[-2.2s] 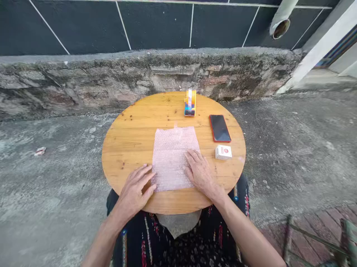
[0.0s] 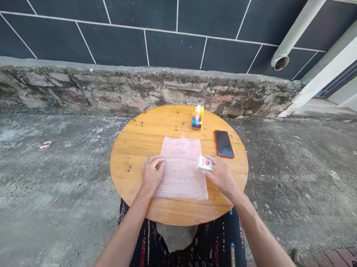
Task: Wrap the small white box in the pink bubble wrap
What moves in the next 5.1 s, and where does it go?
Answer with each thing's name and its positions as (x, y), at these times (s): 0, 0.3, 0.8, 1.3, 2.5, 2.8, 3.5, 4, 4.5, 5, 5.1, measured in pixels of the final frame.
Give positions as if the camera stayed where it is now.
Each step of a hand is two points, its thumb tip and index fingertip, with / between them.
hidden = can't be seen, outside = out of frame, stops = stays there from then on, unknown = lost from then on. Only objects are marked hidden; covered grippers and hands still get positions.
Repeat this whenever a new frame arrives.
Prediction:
small white box: (205, 164) (184, 163) (182, 165) stops
left hand: (162, 163)/(165, 161) (163, 164)/(166, 162) (163, 164)/(167, 162) (163, 164)/(167, 162) (163, 164)/(166, 162) (160, 162)/(163, 160) (160, 166)/(164, 164) (177, 184)/(180, 183) (177, 181)/(181, 185) (176, 181)/(180, 184) (176, 179)/(180, 181)
right hand: (206, 170)/(203, 157) (186, 168)/(180, 157) (184, 170)/(179, 158) (184, 171)/(180, 158) (184, 171)/(183, 158) (193, 198)/(189, 193) (189, 199)/(185, 196) (193, 184)/(192, 188) (188, 169)/(178, 159) stops

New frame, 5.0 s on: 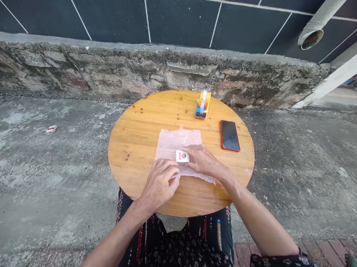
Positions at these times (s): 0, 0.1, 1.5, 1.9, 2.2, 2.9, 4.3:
left hand: (175, 174)/(179, 177) (175, 172)/(179, 174) (180, 156)/(179, 154) (174, 159)/(178, 154) (169, 159)/(174, 153) (154, 177)/(150, 172) (173, 159)/(174, 158)
right hand: (187, 162)/(178, 151) (187, 162)/(179, 151) (201, 162)/(197, 158) (184, 168)/(182, 164) stops

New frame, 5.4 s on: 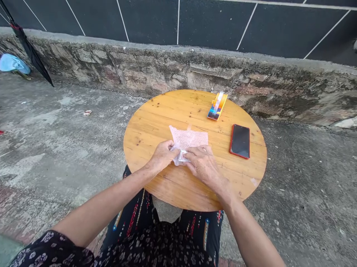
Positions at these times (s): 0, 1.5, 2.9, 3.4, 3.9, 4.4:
left hand: (179, 151)/(179, 151) (183, 159)/(187, 157) (181, 162)/(188, 161) stops
right hand: (186, 161)/(184, 159) (186, 161)/(184, 157) (215, 163)/(215, 160) (204, 159)/(208, 161) (196, 159)/(201, 161) (198, 158)/(198, 158)

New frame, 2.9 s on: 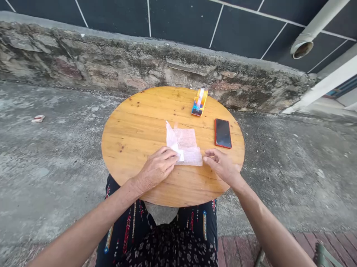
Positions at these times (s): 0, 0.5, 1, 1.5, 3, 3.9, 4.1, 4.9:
pink bubble wrap sheet: (184, 147) (183, 146) (181, 146) (182, 146) (181, 146) (179, 144) (177, 144) (176, 143)
right hand: (205, 157)/(205, 154) (195, 155)/(198, 156) (188, 156)/(192, 157) (190, 155)/(188, 154) (184, 157)/(188, 157) (184, 152)/(186, 155) (183, 152)/(185, 156) (187, 157)/(179, 159)

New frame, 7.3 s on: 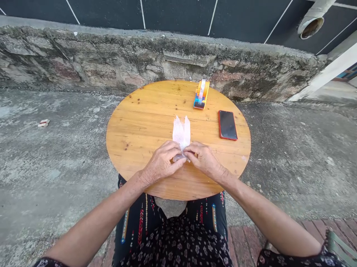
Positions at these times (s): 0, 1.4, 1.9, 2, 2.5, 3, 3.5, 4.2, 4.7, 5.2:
left hand: (184, 157)/(184, 157) (184, 154)/(184, 136) (186, 154)/(184, 135) (186, 154)/(185, 133) (186, 155)/(188, 138) (185, 153)/(187, 141) (185, 153)/(189, 146) (183, 152)/(188, 145) stops
right hand: (185, 153)/(182, 156) (189, 155)/(184, 154) (188, 155)/(185, 153) (188, 155)/(185, 153) (187, 155)/(185, 153) (187, 154)/(186, 153) (188, 155)/(186, 147) (187, 157)/(184, 142) (185, 160)/(182, 145) (184, 159)/(182, 146)

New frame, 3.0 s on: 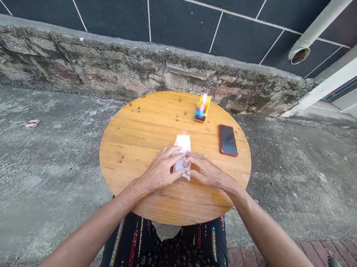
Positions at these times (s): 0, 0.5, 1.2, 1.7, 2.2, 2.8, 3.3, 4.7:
left hand: (185, 170)/(188, 157) (185, 170)/(190, 162) (183, 169)/(188, 162) (183, 169)/(186, 161) (183, 169)/(185, 160) (182, 167)/(183, 165) (183, 160)/(184, 160) (182, 170)/(186, 167)
right hand: (187, 171)/(186, 170) (188, 172)/(187, 163) (187, 175)/(184, 158) stops

